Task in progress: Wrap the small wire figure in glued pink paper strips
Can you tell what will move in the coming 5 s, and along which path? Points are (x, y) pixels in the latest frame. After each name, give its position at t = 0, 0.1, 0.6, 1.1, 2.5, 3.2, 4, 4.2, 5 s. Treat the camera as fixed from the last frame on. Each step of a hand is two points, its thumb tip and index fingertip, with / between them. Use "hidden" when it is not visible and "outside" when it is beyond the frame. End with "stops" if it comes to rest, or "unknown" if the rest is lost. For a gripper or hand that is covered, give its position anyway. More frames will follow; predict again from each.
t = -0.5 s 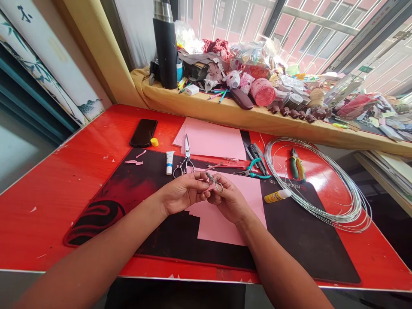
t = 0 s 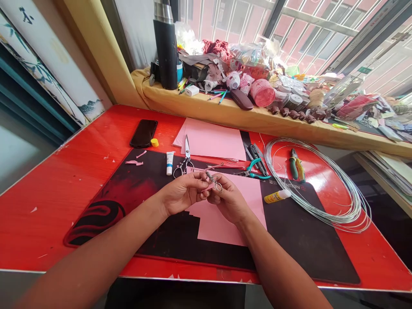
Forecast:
small wire figure with pink paper strips: (212, 181) (213, 181) (214, 180) (216, 177) (216, 178) (216, 171) stops
left hand: (211, 185)/(209, 180) (211, 186)/(210, 180) (210, 183)/(211, 179) (210, 179)/(212, 178) (215, 182)/(214, 188) (217, 180)/(215, 179) (217, 176)/(209, 187) (218, 177)/(209, 187) (210, 181)/(211, 180)
right hand: (213, 185)/(212, 184) (213, 186)/(212, 184) (214, 184)/(214, 183) (217, 181)/(217, 182) (217, 181)/(218, 186) (217, 175)/(222, 184) (215, 177)/(214, 183) (214, 176)/(214, 181) (215, 175)/(214, 179)

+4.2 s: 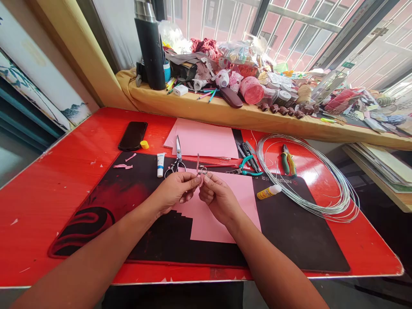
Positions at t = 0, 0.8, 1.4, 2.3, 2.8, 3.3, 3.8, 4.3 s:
left hand: (207, 177)/(200, 187) (200, 181)/(202, 180) (196, 182)/(196, 186) (202, 180)/(197, 185) (201, 179)/(197, 183) (197, 174)/(194, 179) (202, 181)/(198, 186) (203, 181)/(199, 187)

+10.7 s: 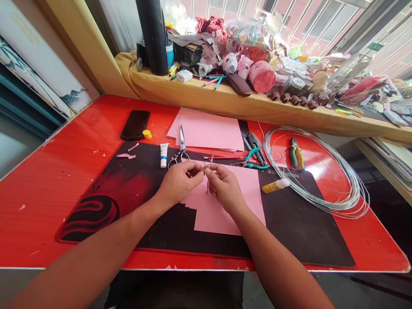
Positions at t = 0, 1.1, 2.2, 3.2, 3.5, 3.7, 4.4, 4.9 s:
left hand: (204, 172)/(200, 178) (206, 175)/(201, 178) (208, 179)/(201, 183) (207, 179)/(203, 181) (206, 178)/(205, 179) (210, 180)/(208, 178) (205, 177)/(207, 177) (205, 176)/(206, 178)
right hand: (205, 168)/(205, 172) (207, 175)/(202, 175) stops

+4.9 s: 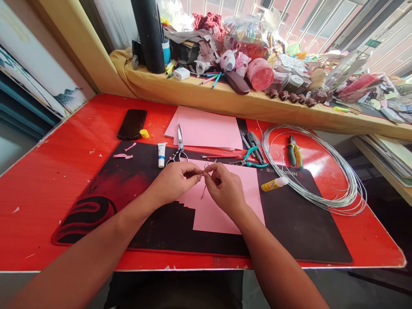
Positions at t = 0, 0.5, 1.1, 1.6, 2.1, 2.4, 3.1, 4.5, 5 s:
left hand: (203, 176)/(205, 178) (203, 172)/(202, 174) (204, 178)/(202, 177) (202, 184)/(199, 181) (202, 174)/(198, 170) (203, 172)/(203, 172) (198, 168)/(203, 171) (206, 168)/(205, 169) (204, 168)/(204, 168)
right hand: (206, 175)/(206, 174) (209, 172)/(208, 171) (205, 174)/(200, 173) (201, 179)/(198, 178) (209, 170)/(207, 168) (205, 170)/(208, 162) (208, 166)/(208, 168) stops

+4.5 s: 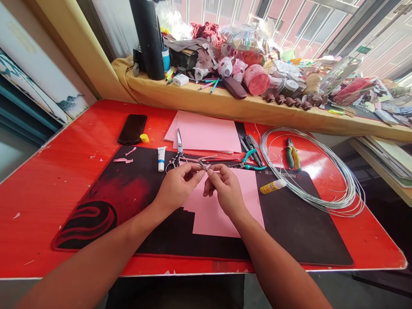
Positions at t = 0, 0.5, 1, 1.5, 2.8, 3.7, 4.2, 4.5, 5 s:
left hand: (205, 172)/(204, 172) (203, 171)/(203, 171) (205, 171)/(203, 169) (202, 170)/(201, 167) (203, 173)/(203, 168) (206, 172)/(204, 167) (205, 173)/(203, 181) (207, 174)/(204, 179) (207, 169)/(202, 177)

